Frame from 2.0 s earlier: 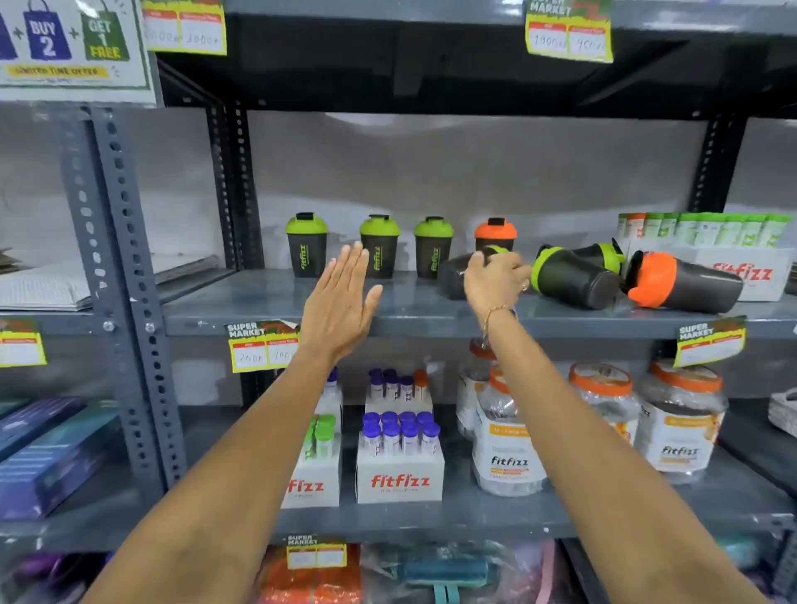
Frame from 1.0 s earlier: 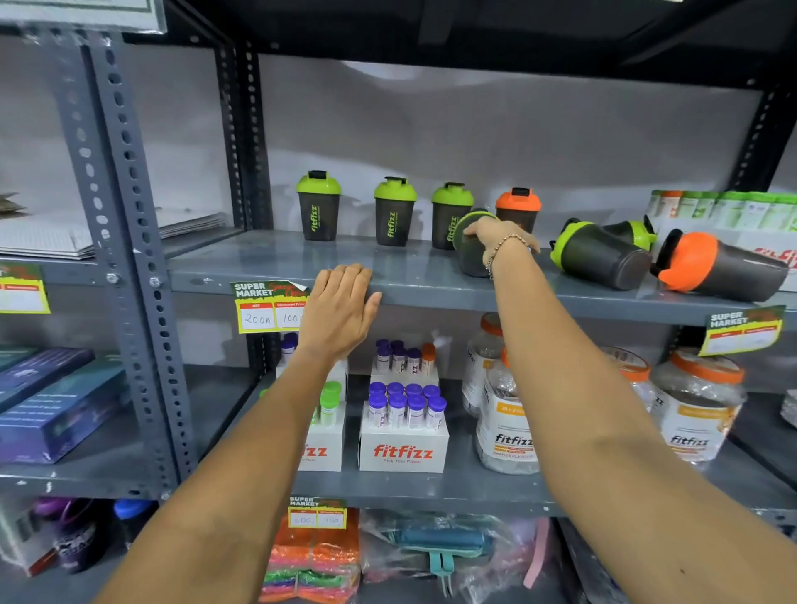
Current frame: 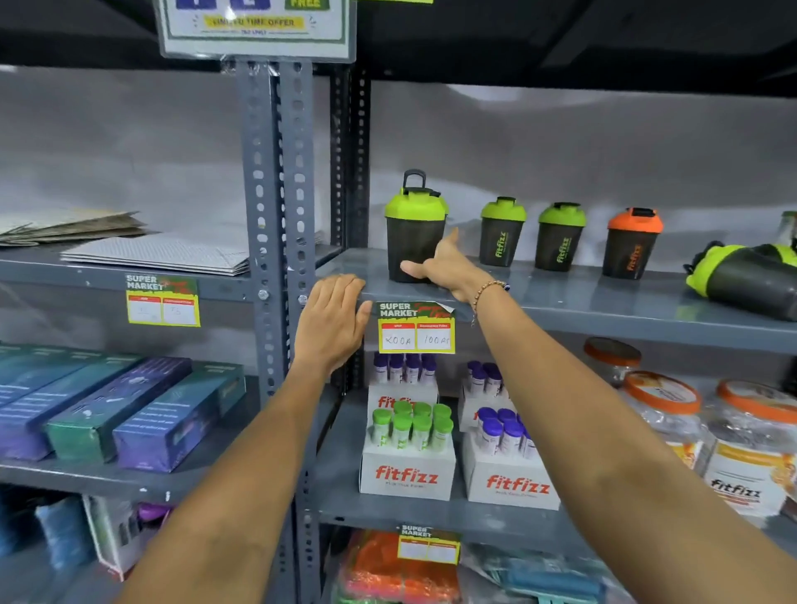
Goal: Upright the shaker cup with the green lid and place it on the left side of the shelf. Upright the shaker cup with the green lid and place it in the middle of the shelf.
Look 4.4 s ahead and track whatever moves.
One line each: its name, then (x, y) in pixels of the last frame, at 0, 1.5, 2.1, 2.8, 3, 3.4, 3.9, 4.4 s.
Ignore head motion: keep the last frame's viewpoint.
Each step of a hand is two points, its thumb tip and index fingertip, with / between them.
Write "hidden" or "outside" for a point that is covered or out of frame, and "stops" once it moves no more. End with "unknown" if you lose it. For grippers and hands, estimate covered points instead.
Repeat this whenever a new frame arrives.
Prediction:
black shaker cup with green lid: (415, 234) (401, 237) (403, 236) (395, 233) stops
black shaker cup with green lid: (745, 279) (745, 279) (745, 279) (745, 279) (745, 279) (745, 279) (741, 276) (611, 234)
left hand: (363, 297)/(353, 288) (363, 299)/(356, 285) (364, 298)/(356, 285) (368, 298)/(363, 287) (400, 306)/(382, 290) (552, 320)/(522, 310) (563, 318)/(535, 308) (516, 315)/(490, 302)
right hand: (400, 267)/(459, 238) (389, 273)/(435, 236) (392, 284)/(424, 248) (390, 279)/(426, 242) (450, 273)/(456, 248) (689, 268)/(692, 246) (735, 293)/(765, 274) (614, 243)/(625, 251)

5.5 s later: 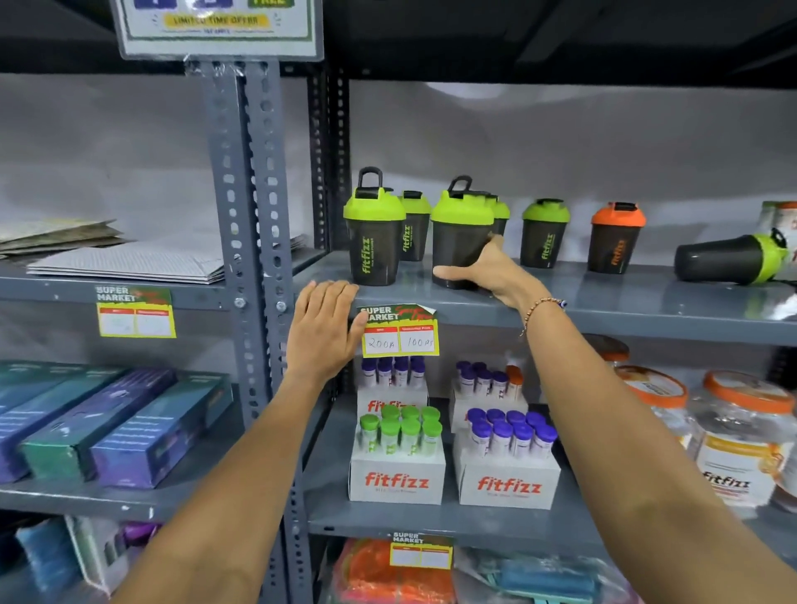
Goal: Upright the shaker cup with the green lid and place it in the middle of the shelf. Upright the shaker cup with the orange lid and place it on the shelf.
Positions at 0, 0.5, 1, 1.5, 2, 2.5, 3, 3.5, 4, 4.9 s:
black shaker cup with orange lid: outside outside outside outside outside outside outside outside (664, 239) (604, 249)
left hand: (361, 305)/(345, 290) (360, 307)/(346, 288) (358, 308)/(346, 288) (358, 308)/(346, 288) (358, 308)/(346, 288) (406, 304)/(400, 295) (626, 322)/(588, 320) (631, 322)/(590, 315) (591, 313)/(557, 306) (583, 313)/(554, 303)
right hand: (437, 271)/(484, 242) (436, 272)/(478, 241) (437, 275)/(474, 245) (442, 285)/(476, 245) (442, 287)/(475, 248) (486, 280)/(507, 252) outside outside (688, 257)/(732, 228) (615, 284)/(647, 255)

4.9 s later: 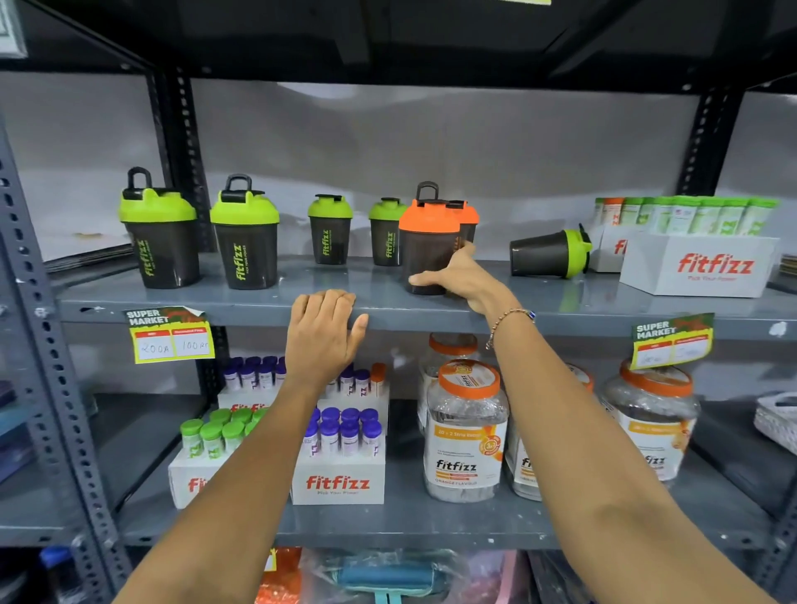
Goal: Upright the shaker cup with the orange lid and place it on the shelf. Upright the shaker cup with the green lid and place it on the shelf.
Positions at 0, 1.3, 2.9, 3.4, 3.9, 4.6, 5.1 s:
black shaker cup with green lid: (550, 253) (550, 253) hidden hidden (560, 246) (347, 238) (364, 246)
left hand: (359, 310)/(342, 301) (358, 312)/(344, 303) (357, 304)/(344, 301) (356, 306)/(345, 298) (357, 305)/(346, 299) (276, 311)/(269, 300) (276, 311)/(270, 300)
right hand: (406, 281)/(457, 252) (404, 292)/(439, 258) unknown

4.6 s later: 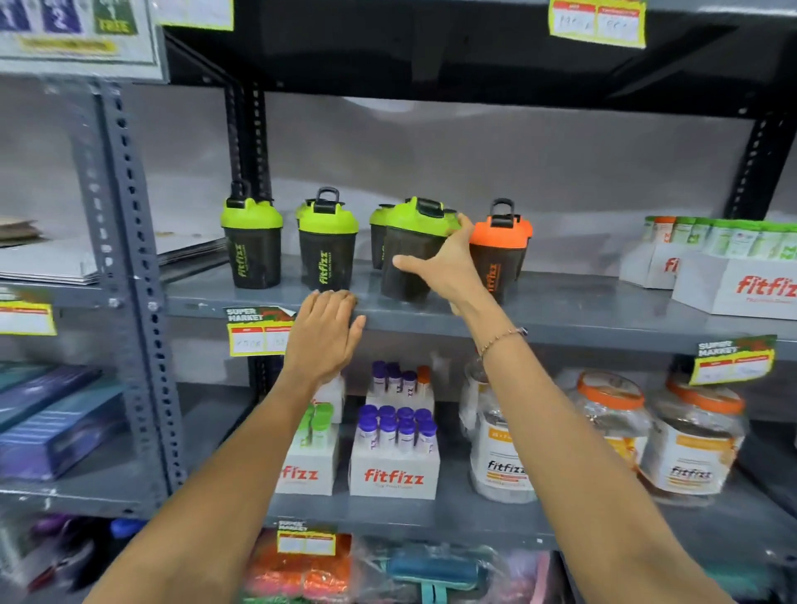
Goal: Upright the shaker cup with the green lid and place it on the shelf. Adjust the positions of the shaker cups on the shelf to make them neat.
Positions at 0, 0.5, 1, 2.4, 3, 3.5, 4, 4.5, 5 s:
black shaker cup with orange lid: (499, 257) (499, 257) (499, 257) (493, 260) (534, 261) (527, 262) stops
black shaker cup with green lid: (415, 248) (415, 255) (414, 255) (408, 254) (450, 255) (456, 255) stops
left hand: (359, 314)/(348, 304) (358, 314)/(349, 303) (356, 317)/(350, 302) (422, 295)/(384, 256) (457, 298)/(427, 269) (461, 297)/(432, 267) (458, 297)/(429, 270) (361, 272)/(348, 260) (254, 278)/(232, 252)
right hand: (393, 261)/(456, 220) (393, 280)/(460, 250) (387, 280)/(446, 251) (490, 286)/(521, 262) (533, 299)/(535, 280) (529, 298)/(537, 275) (526, 299)/(536, 275) (425, 268)/(428, 264) (319, 279)/(353, 259)

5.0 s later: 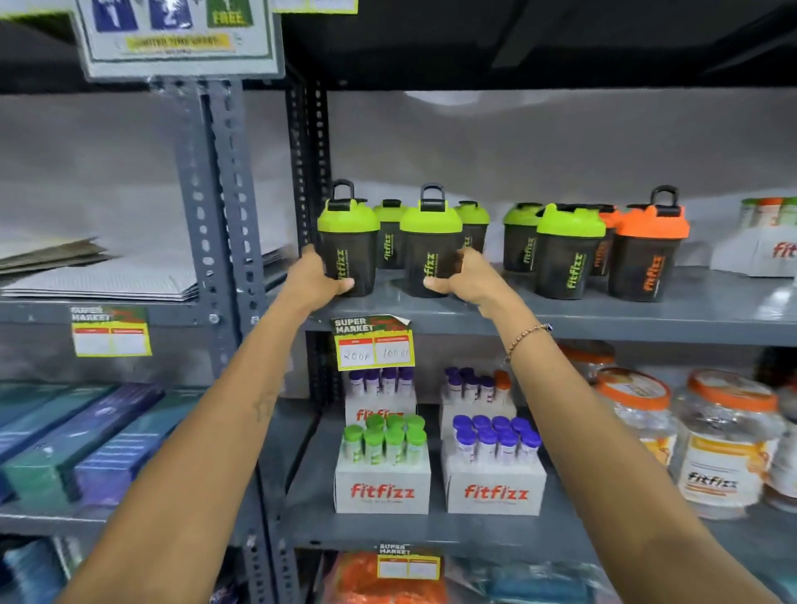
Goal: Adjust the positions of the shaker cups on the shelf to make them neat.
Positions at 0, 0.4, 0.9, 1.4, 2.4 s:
black shaker cup with green lid: (347, 248) (389, 246) (395, 245) (395, 245) (402, 245)
black shaker cup with green lid: (431, 249) (477, 248) stops
left hand: (350, 285)/(322, 259) (392, 279)/(370, 258) (395, 277)/(373, 256) (394, 278)/(373, 257) (491, 277)/(450, 250)
right hand: (422, 282)/(450, 259) (469, 283)/(487, 261) (469, 282)/(483, 260) (469, 283)/(483, 260) (563, 278)/(596, 266)

